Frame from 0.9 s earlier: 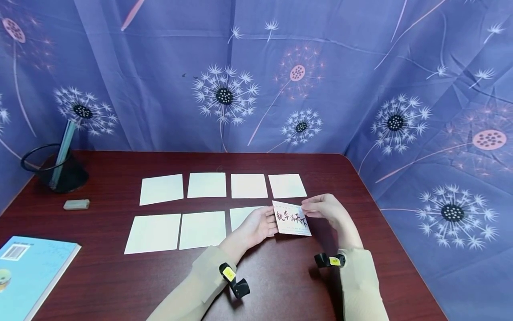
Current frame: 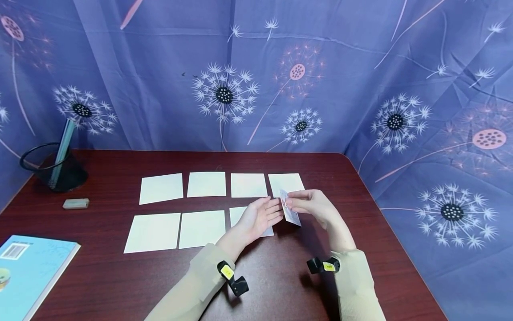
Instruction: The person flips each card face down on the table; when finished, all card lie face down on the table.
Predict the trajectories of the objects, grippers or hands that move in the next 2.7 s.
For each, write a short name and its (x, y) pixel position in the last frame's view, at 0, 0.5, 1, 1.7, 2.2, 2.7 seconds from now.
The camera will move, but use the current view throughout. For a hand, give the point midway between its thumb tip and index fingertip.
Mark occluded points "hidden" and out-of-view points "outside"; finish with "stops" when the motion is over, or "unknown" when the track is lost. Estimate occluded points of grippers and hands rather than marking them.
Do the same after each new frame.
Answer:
white card with calligraphy on one side: (289, 208) (287, 204) (290, 198) (300, 206) (298, 214) (296, 216)
right hand: (291, 199) (289, 193) (301, 190) (318, 198) (313, 206) (313, 209)

